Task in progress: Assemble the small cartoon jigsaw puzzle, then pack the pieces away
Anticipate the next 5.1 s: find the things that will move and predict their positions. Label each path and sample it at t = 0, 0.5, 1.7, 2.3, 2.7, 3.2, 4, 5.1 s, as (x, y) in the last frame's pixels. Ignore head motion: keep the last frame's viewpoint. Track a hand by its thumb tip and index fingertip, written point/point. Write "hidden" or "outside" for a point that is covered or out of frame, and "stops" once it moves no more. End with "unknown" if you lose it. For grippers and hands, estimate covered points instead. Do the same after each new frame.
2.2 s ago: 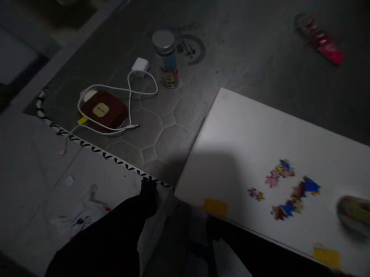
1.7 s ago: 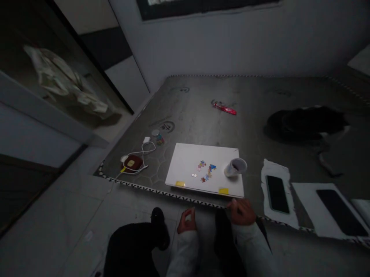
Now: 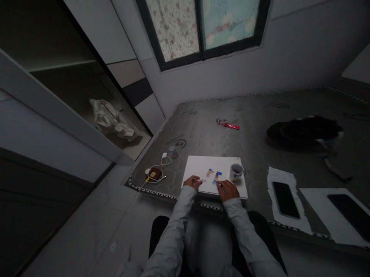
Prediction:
small multicolored puzzle piece: (203, 181) (204, 181) (232, 167) hidden hidden hidden hidden hidden
brown and blue puzzle section: (214, 182) (214, 182) hidden hidden (215, 181) (212, 182) (214, 180) (210, 174)
left hand: (201, 182)/(200, 180) (204, 183)/(204, 181) (230, 168)/(230, 167) (227, 163)/(228, 161) (215, 186)/(212, 182) (210, 185)/(210, 182) unknown
right hand: (218, 184)/(216, 183) (225, 189)/(223, 188) (229, 192)/(227, 192) (229, 193)/(227, 192) (220, 183)/(217, 178) (216, 181)/(215, 180) (216, 181)/(215, 179) (241, 165)/(241, 165)

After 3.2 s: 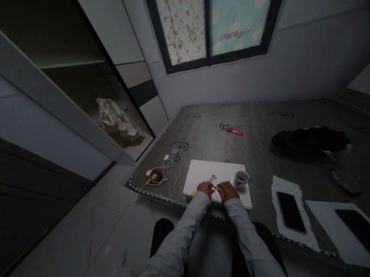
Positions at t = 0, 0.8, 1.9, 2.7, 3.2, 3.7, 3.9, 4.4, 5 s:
brown and blue puzzle section: (214, 188) (217, 187) (213, 180) (241, 180) (239, 177) (219, 174) (228, 172) (236, 169) hidden
right hand: (219, 188)/(218, 186) (219, 188)/(218, 186) (247, 174)/(247, 173) (243, 180)/(240, 179) (242, 176)/(241, 177) (260, 171)/(259, 171) (248, 172)/(244, 171) (262, 184)/(255, 180) (224, 187)/(222, 181)

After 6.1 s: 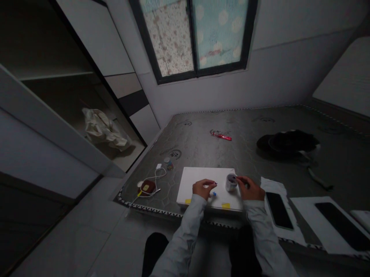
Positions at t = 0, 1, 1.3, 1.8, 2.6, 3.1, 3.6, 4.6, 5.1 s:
pink cartoon puzzle section: (206, 183) (206, 183) (206, 183) (206, 183) (205, 184) (207, 184) (204, 186) (213, 188) (223, 194)
left hand: (215, 184)/(214, 183) (204, 189)/(201, 184) (203, 190)/(202, 188) (208, 183)/(207, 183) (204, 182)/(204, 178) (207, 188)/(206, 183) (202, 186)/(202, 185) (213, 187)/(212, 186) (224, 194)/(222, 193)
right hand: (237, 178)/(237, 177) (215, 195)/(213, 195) (216, 196)/(215, 194) (236, 179)/(235, 178) (219, 196)/(216, 194) (210, 186)/(209, 184) (211, 183)/(210, 185) (215, 186)/(213, 189) (227, 193)/(225, 195)

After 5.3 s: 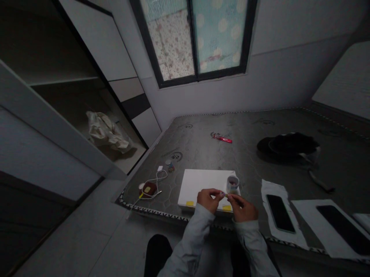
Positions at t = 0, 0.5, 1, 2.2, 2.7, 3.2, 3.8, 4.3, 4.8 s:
cylindrical puzzle container: (232, 185) (232, 185) (232, 185) (232, 194) (226, 193) (219, 193) (214, 222) (222, 237) (217, 243)
round container lid: (142, 185) (142, 185) (142, 185) (142, 185) (142, 185) (140, 182) (188, 218) (202, 230) (199, 230)
pink cartoon puzzle section: (225, 195) (202, 187) (220, 180) hidden hidden hidden hidden hidden hidden
left hand: (225, 195)/(224, 194) (203, 186)/(204, 187) (219, 180)/(220, 179) (163, 214)/(166, 208) unknown
right hand: (227, 195)/(227, 196) (245, 182)/(242, 180) (243, 179)/(241, 174) (224, 195)/(234, 189) unknown

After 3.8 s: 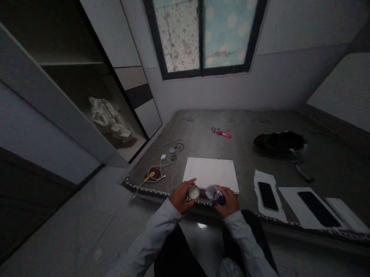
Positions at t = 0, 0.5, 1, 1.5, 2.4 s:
cylindrical puzzle container: (215, 195) (221, 203) (217, 205) (215, 215) (207, 212)
round container lid: (194, 192) (208, 198) (204, 200) (202, 209) (194, 205)
left hand: (192, 200)/(196, 180) (218, 213)/(216, 195) (209, 217)/(211, 197) (211, 226)/(208, 201) (204, 216)/(199, 195)
right hand: (216, 200)/(214, 187) (221, 210)/(218, 192) (220, 213)/(213, 193) (212, 223)/(208, 201) (201, 225)/(200, 204)

